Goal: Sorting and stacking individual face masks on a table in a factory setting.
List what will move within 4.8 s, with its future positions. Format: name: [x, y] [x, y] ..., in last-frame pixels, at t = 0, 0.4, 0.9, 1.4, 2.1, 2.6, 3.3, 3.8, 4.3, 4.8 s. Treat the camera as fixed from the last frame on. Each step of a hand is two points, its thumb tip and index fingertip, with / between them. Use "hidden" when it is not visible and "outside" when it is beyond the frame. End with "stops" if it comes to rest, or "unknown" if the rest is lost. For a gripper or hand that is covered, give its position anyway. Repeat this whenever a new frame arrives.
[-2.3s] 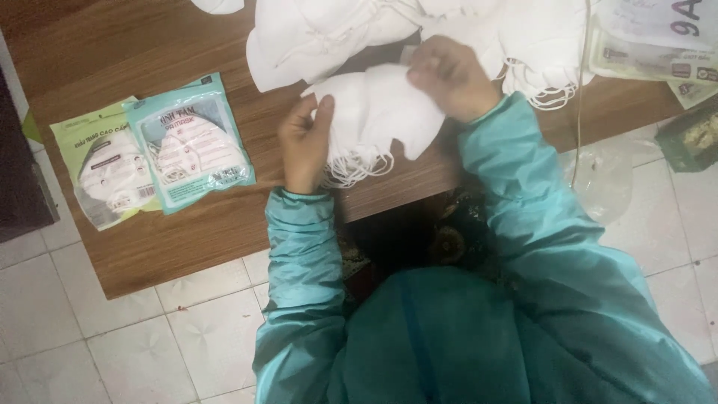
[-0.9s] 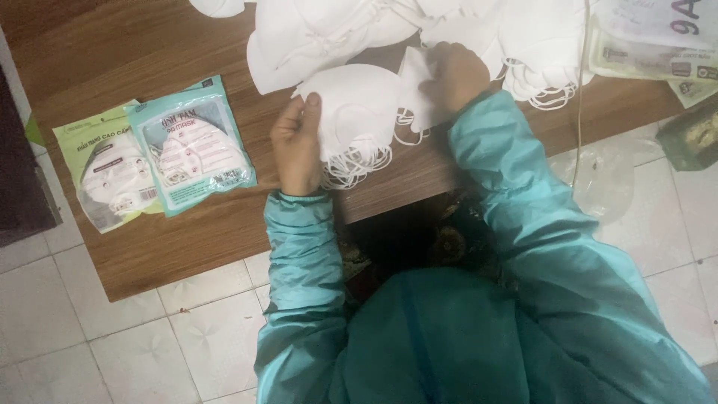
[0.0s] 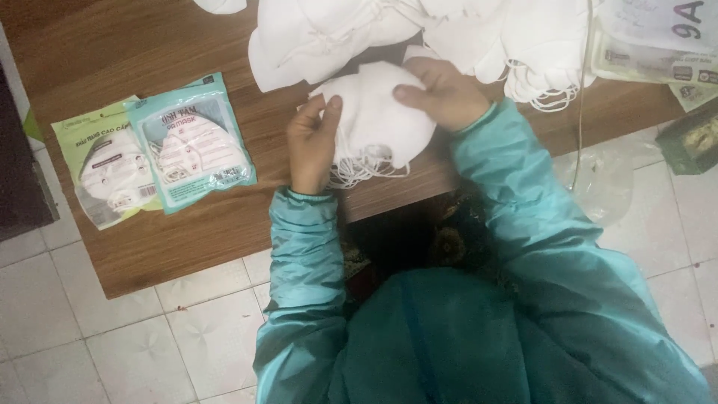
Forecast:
stack of white face masks: [350, 129] [361, 127] [357, 114] [292, 98] [294, 98] [367, 103] [365, 101] [360, 106] [369, 113] [369, 104]
white face mask: [390, 112] [382, 126] hidden hidden hidden hidden hidden hidden hidden hidden
white face mask: hidden hidden hidden hidden hidden hidden [475, 34] [396, 112] [386, 112] hidden
left hand: [336, 105]/[338, 96] [346, 108]/[347, 99] [315, 99]/[316, 96] [243, 89]/[255, 85] [240, 91]/[253, 87] [331, 92]/[330, 82] [334, 90]/[325, 80] [342, 93]/[343, 83] [355, 97]/[356, 85] [334, 92]/[331, 78]
right hand: [403, 95]/[392, 71] [388, 108]/[381, 91] [398, 72]/[397, 69] [348, 167]/[337, 133] [374, 110]/[370, 87] [433, 90]/[440, 35] [490, 19]/outside [412, 80]/[408, 68] [396, 87]/[393, 73] [466, 42]/outside

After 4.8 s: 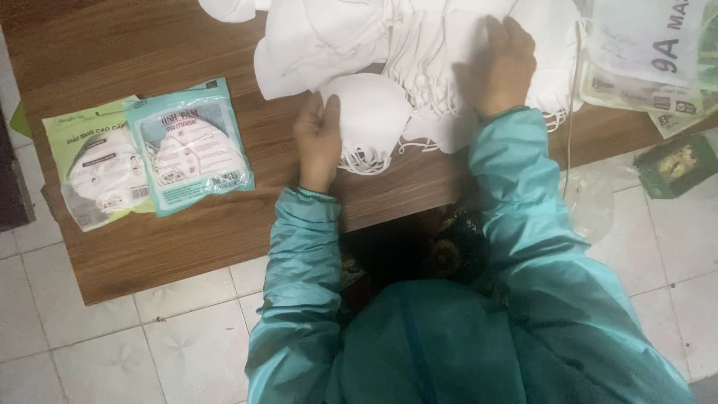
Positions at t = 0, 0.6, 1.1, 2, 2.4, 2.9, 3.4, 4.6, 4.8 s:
white face mask: [471, 50] [472, 52] [423, 101] [382, 126] hidden hidden hidden hidden hidden
white face mask: hidden hidden hidden hidden [462, 59] [463, 60] [461, 59] [382, 127] [384, 130]
left hand: [335, 103]/[333, 90] [339, 103]/[336, 89] [337, 103]/[334, 91] [361, 115]/[353, 95] [349, 111]/[341, 92] [349, 112]/[341, 94] [349, 113]/[338, 95] [362, 111]/[360, 91] [362, 117]/[365, 104]
right hand: [460, 67]/[483, 25] [469, 65]/[494, 34] [428, 109]/[432, 71] [381, 136]/[388, 97] [458, 61]/[477, 31] [479, 63]/[486, 46] [485, 46]/[487, 30] [393, 102]/[385, 85] [393, 95]/[392, 83]

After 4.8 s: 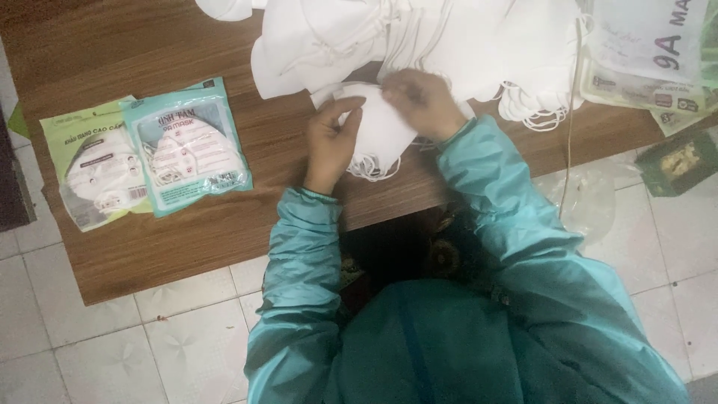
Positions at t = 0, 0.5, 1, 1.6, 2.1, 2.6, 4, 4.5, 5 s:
stack of white face masks: [370, 126] [370, 121] [370, 121] [360, 127] [368, 129] [370, 124] [368, 129] [364, 122] [355, 110]
white face mask: hidden [455, 52] [455, 57] [393, 116] [380, 131] hidden hidden hidden hidden
white face mask: hidden hidden hidden hidden hidden [460, 54] [382, 131] hidden hidden
left hand: [358, 115]/[362, 101] [348, 109]/[351, 97] [347, 109]/[351, 97] [345, 101]/[348, 95] [356, 108]/[355, 102] [349, 106]/[346, 99] [352, 105]/[360, 100] [343, 105]/[341, 96] [310, 91]/[314, 77]
right hand: [390, 92]/[389, 80] [459, 64]/[486, 18] [476, 48]/[479, 41] [403, 87]/[402, 78] [384, 99]/[382, 91] [469, 53]/[482, 25] [372, 113]/[378, 103] [391, 84]/[393, 77] [457, 38]/[474, 7]

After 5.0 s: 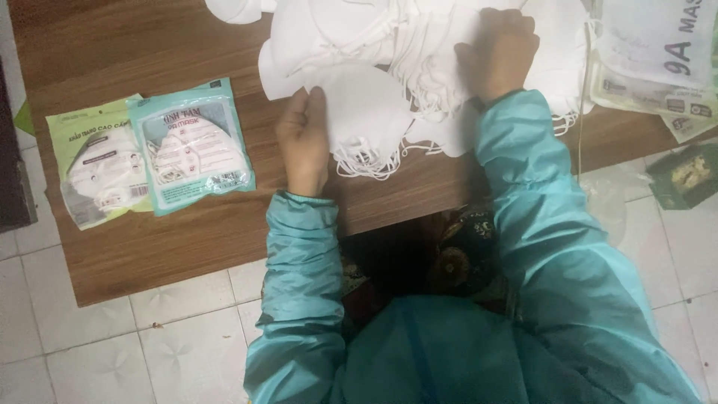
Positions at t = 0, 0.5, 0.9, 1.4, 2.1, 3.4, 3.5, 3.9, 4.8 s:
stack of white face masks: [361, 114] [361, 116] [369, 128] [376, 131] [365, 115] [373, 125] [374, 125] [374, 121] [363, 117]
white face mask: [455, 47] [458, 61] [391, 120] [391, 127] hidden hidden hidden hidden hidden
white face mask: hidden hidden hidden hidden [452, 56] [384, 123] [385, 123] hidden hidden
left hand: [317, 95]/[321, 81] [319, 96]/[323, 88] [351, 108]/[349, 96] [367, 116]/[365, 101] [324, 99]/[333, 95] [351, 108]/[350, 94] [353, 109]/[352, 95] [346, 106]/[345, 92] [321, 97]/[322, 85]
right hand: [464, 43]/[482, 13] [475, 45]/[481, 38] [404, 92]/[408, 84] [394, 102]/[395, 89] [460, 61]/[485, 8] [395, 98]/[392, 88] [393, 100]/[390, 89] [401, 83]/[399, 75] [466, 43]/[472, 33]

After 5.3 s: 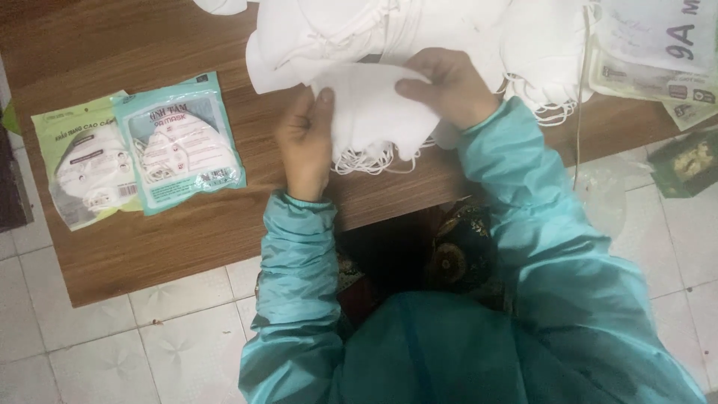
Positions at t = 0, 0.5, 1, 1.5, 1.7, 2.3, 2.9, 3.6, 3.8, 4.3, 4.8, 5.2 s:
white face mask: hidden hidden [436, 45] [438, 45] [434, 48] [434, 58] [375, 111] hidden hidden hidden hidden hidden
white face mask: hidden hidden hidden hidden hidden hidden hidden [433, 48] [433, 49] [438, 42] [380, 113] [378, 118]
left hand: [327, 97]/[329, 90] [342, 102]/[337, 86] [322, 94]/[320, 80] [320, 95]/[314, 77] [321, 95]/[317, 79] [314, 94]/[310, 78] [334, 98]/[327, 81] [325, 97]/[319, 79] [326, 97]/[321, 80] [321, 94]/[314, 79] [338, 98]/[333, 80] [348, 103]/[345, 84]
right hand: [404, 88]/[402, 70] [385, 96]/[382, 83] [443, 55]/[453, 25] [459, 51]/[463, 25] [463, 47]/[468, 26] [459, 40]/[455, 15] [387, 96]/[383, 79] [447, 61]/[458, 20] [450, 55]/[460, 21] [475, 19]/[481, 5] [395, 85]/[393, 78] [387, 90]/[384, 78]

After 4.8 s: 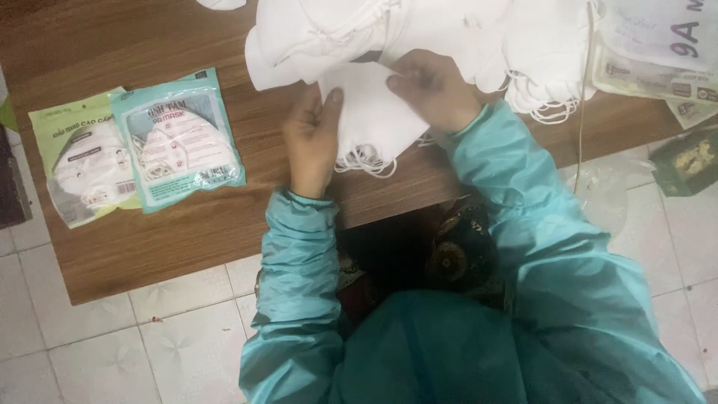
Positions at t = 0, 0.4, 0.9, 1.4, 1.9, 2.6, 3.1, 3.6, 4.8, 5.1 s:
white face mask: hidden hidden [429, 49] [427, 49] [407, 84] [371, 116] hidden hidden hidden hidden
white face mask: hidden hidden hidden hidden hidden hidden [424, 48] [424, 48] [407, 78] [374, 114]
left hand: [337, 97]/[332, 79] [347, 102]/[344, 82] [330, 98]/[326, 83] [328, 98]/[324, 83] [325, 97]/[317, 80] [343, 102]/[332, 82] [333, 98]/[324, 80] [333, 98]/[323, 79] [328, 96]/[319, 75] [342, 99]/[334, 79]
right hand: [393, 84]/[392, 77] [386, 89]/[383, 77] [435, 55]/[452, 17] [454, 34]/[459, 23] [426, 53]/[427, 47] [382, 84]/[381, 76] [445, 49]/[451, 20] [446, 43]/[444, 15] [428, 47]/[430, 37] [383, 90]/[377, 77]

